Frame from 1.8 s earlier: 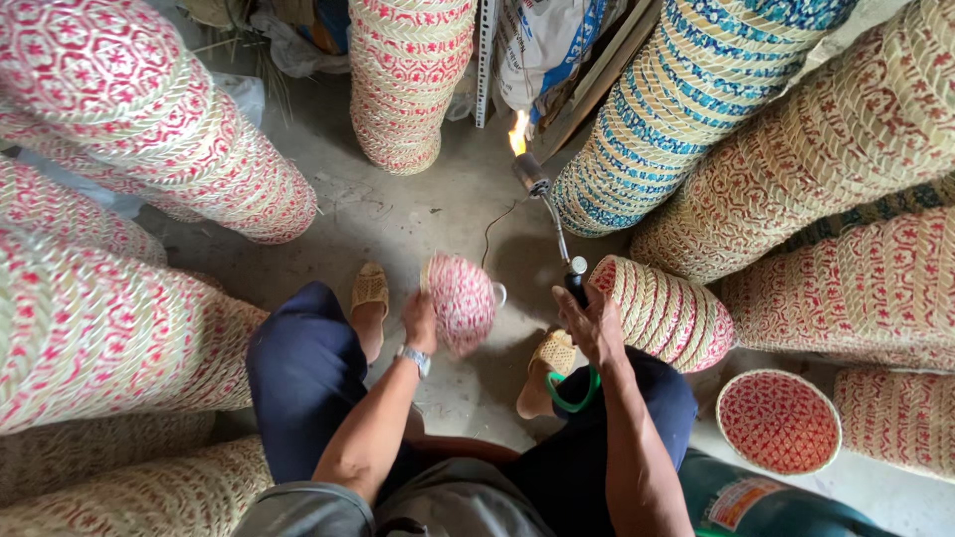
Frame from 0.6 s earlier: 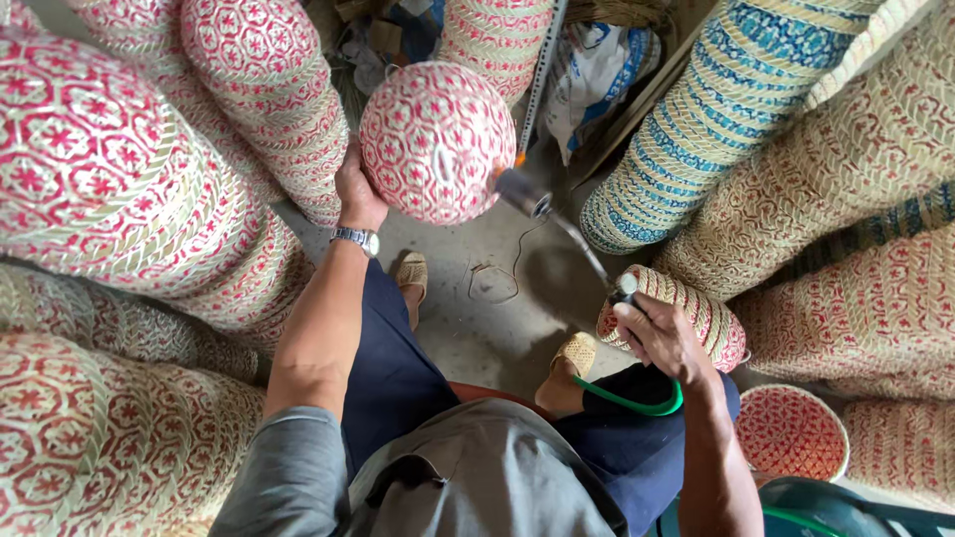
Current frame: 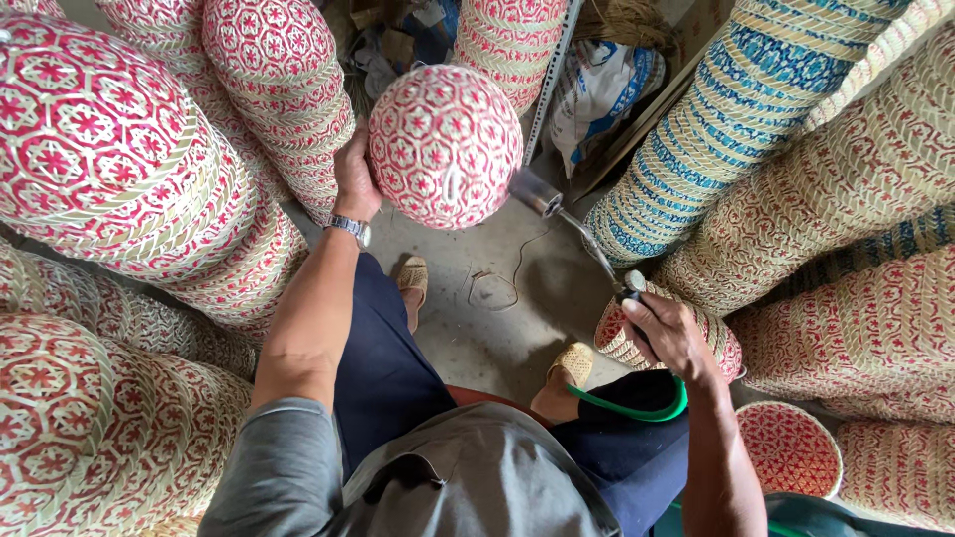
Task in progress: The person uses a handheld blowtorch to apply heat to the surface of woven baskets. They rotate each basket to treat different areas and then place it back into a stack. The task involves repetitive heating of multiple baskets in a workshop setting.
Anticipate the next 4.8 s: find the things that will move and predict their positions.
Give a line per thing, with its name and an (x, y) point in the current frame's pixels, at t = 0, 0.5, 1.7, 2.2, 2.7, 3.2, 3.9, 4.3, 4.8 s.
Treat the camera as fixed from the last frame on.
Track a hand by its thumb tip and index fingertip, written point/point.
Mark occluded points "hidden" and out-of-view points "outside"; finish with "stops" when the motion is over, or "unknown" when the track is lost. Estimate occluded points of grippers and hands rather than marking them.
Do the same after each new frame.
gas blowtorch: (592, 246) (593, 210) (577, 239) (572, 266) (590, 259) (592, 249) (617, 244) (569, 239) (609, 235)
pink patterned woven basket: (445, 146) (458, 182) (478, 188) (448, 170) (452, 164) (457, 162) (467, 186) (454, 186) (474, 215)
left hand: (358, 120)/(381, 118) (426, 131)/(409, 160) (441, 189)/(451, 188) (390, 183)/(405, 171) (383, 172)/(398, 162) (389, 156)/(397, 157) (397, 168)/(409, 168) (411, 185)/(418, 183) (483, 228)/(485, 212)
right hand: (627, 302)/(628, 332) (631, 260)/(637, 289) (609, 288)/(619, 312) (605, 317)/(612, 332) (620, 304)/(624, 330) (635, 301)/(639, 331) (649, 289)/(650, 322) (610, 297)/(617, 326) (649, 283)/(656, 306)

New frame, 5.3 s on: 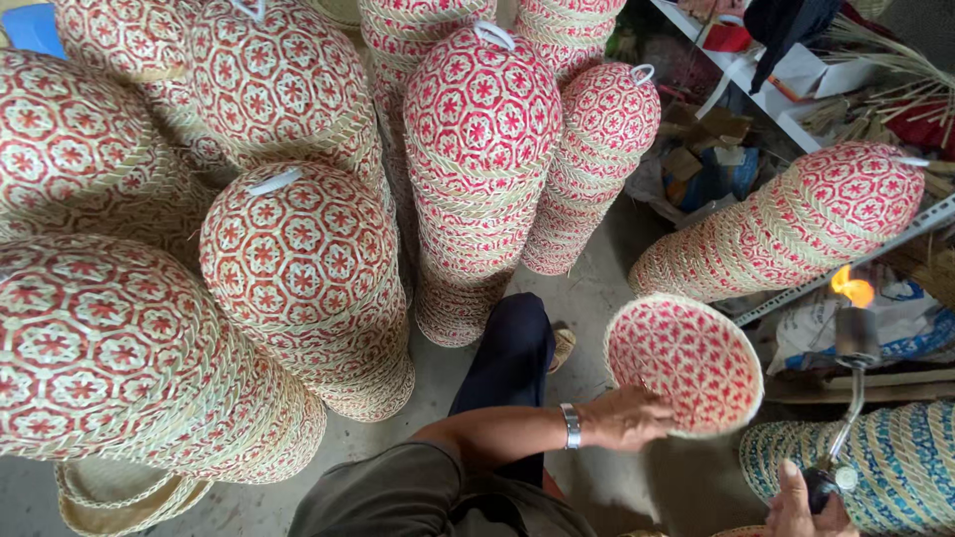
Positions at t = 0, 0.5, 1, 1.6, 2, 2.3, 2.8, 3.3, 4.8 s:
gas blowtorch: (852, 410) (844, 404) (882, 415) (907, 386) (915, 433) (850, 417) (731, 423) (717, 395) (735, 433)
pink patterned woven basket: (683, 365) (707, 409) (731, 413) (733, 395) (734, 420) (702, 425) (696, 371) (694, 333) (673, 282)
left hand: (652, 432)/(664, 430) (698, 503)/(735, 482) (693, 501)/(748, 493) (611, 534)/outside (647, 514)/(674, 534) (681, 362)/(684, 329) (636, 338)/(643, 338) (626, 334)/(632, 319) (619, 312)/(610, 286)
right hand: (787, 469)/(793, 491) (754, 440)/(779, 444) (773, 451)/(791, 461) (814, 444)/(836, 462) (828, 486)/(838, 507) (797, 475)/(814, 491) (736, 495)/(745, 503) (701, 467)/(712, 474) (721, 507)/(714, 533)

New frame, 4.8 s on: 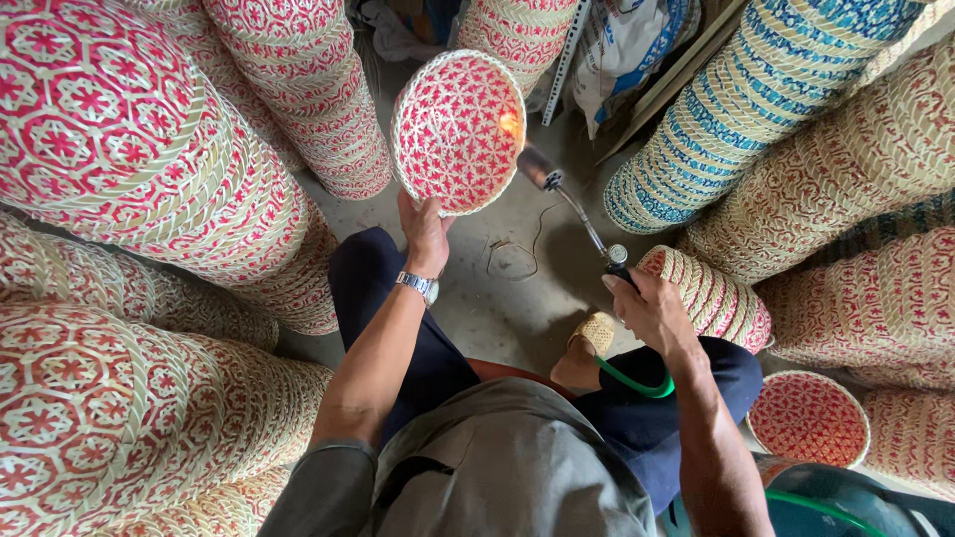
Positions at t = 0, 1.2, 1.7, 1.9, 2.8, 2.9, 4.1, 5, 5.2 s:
gas blowtorch: (582, 219) (586, 230) (628, 189) (638, 177) (541, 231) (533, 234) (575, 187) (562, 267) (539, 227)
pink patterned woven basket: (458, 133) (493, 177) (518, 197) (542, 215) (510, 187) (505, 179) (472, 170) (487, 189) (499, 200)
left hand: (438, 196)/(416, 178) (444, 203)/(445, 189) (491, 253)/(484, 232) (517, 274)/(509, 254) (461, 228)/(455, 209) (455, 221)/(448, 204) (441, 225)/(428, 205) (452, 233)/(442, 212) (454, 235)/(453, 221)
right hand: (609, 284)/(619, 305) (609, 281)/(621, 301) (598, 258)/(619, 274) (603, 245)/(620, 261) (577, 287)/(589, 284) (572, 287)/(581, 282) (607, 251)/(615, 267) (590, 302)/(597, 304) (582, 284)/(591, 286)

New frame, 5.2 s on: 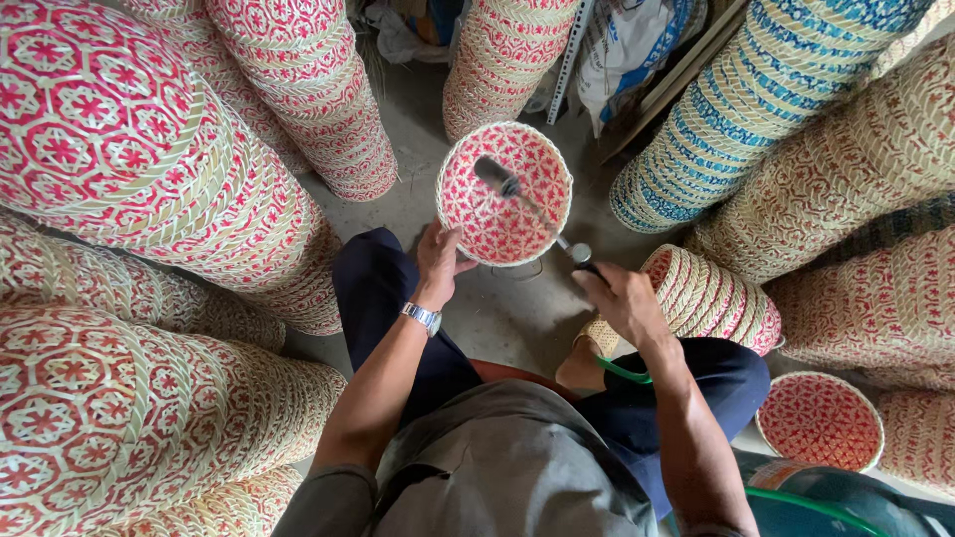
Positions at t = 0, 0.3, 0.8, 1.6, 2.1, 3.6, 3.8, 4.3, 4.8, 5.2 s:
gas blowtorch: (543, 221) (630, 187) (623, 182) (622, 226) (578, 240) (605, 196) (571, 252) (677, 170) (611, 178) (588, 196)
pink patterned woven basket: (503, 194) (520, 231) (529, 245) (455, 164) (458, 152) (472, 166) (479, 186) (451, 133) outside outside
left hand: (457, 229)/(456, 215) (452, 234)/(461, 236) (541, 341)/(540, 299) (373, 181)/(389, 166) (404, 175)/(414, 167) (417, 185)/(431, 193) (425, 193)/(435, 192) (400, 149)/(397, 138) outside (190, 3)/(201, 8)
right hand: (586, 279)/(594, 282) (611, 251)/(625, 268) (602, 247)/(609, 264) (662, 280)/(668, 313) (623, 296)/(633, 319) (640, 269)/(649, 301) (622, 303)/(631, 325) (688, 238)/(678, 273) (630, 242)/(628, 255) (610, 257)/(611, 272)

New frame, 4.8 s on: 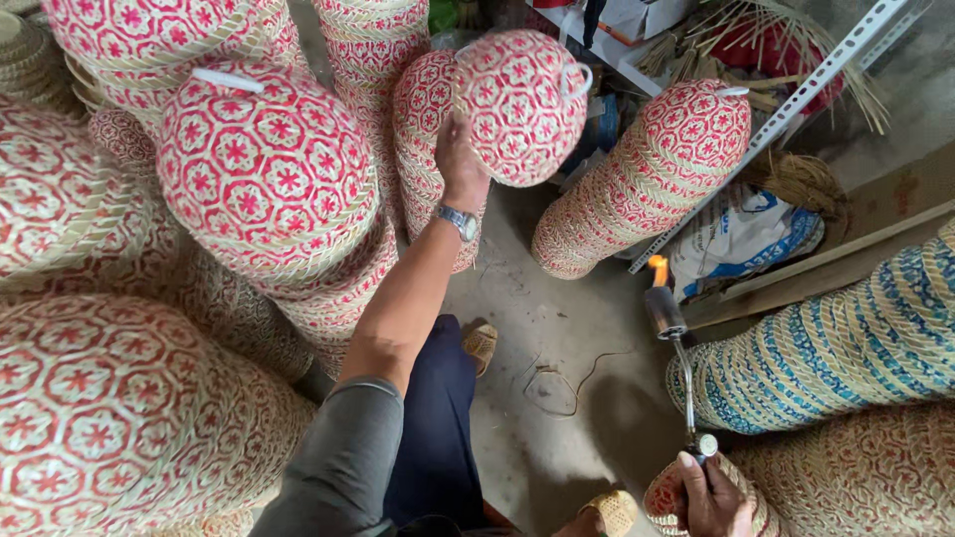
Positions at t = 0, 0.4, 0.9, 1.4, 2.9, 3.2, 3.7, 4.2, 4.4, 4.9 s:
gas blowtorch: (688, 385) (654, 380) (639, 374) (632, 370) (683, 372) (716, 385) (743, 399) (734, 389) (723, 376) (666, 359)
pink patterned woven basket: (518, 107) (429, 79) (440, 90) (442, 92) hidden hidden hidden hidden hidden hidden
short stack of nested woven baskets: (701, 503) (701, 503) (701, 503) (701, 503) (701, 503) (701, 503) (706, 519) (681, 473) (629, 409) (592, 400)
left hand: (457, 117)/(467, 106) (379, 92)/(384, 94) (414, 92)/(382, 111) (447, 118)/(386, 82) (633, 483)/(632, 460) (661, 482)/(645, 460) (688, 493)/(669, 476) (642, 434)/(640, 431) (588, 393)/(586, 391) (558, 398)/(556, 397)
right hand: (688, 459)/(680, 470) (658, 455)/(652, 470) (644, 445)/(638, 458) (638, 442)/(632, 454) (683, 453)/(692, 439) (715, 472)/(718, 457) (744, 490)/(742, 479) (735, 482)/(739, 462) (726, 461)/(732, 446) (669, 436)/(676, 436)

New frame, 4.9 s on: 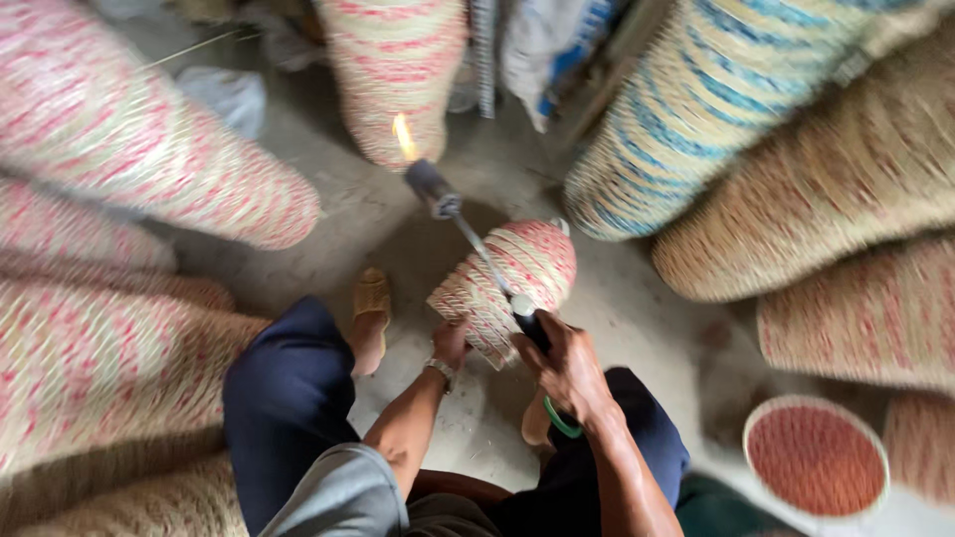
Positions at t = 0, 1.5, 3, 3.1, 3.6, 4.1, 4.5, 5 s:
gas blowtorch: (482, 254) (535, 211) (596, 129) (596, 130) (561, 166) (507, 221) (434, 307) (458, 300)
short stack of nested woven baskets: (507, 286) (505, 311) stops
pink patterned woven basket: hidden (416, 325) (268, 290) (264, 277) (179, 212) (165, 165) (194, 161) (154, 194)
left hand: (468, 309)/(470, 308) (410, 305)/(401, 301) (202, 297)/(230, 284) (192, 287)/(223, 277) (97, 244)/(124, 226) (79, 220)/(91, 203) (67, 221)/(85, 190) outside
right hand: (516, 341)/(531, 331) (559, 287)/(565, 292) (603, 244)/(628, 256) (604, 246)/(628, 258) unknown

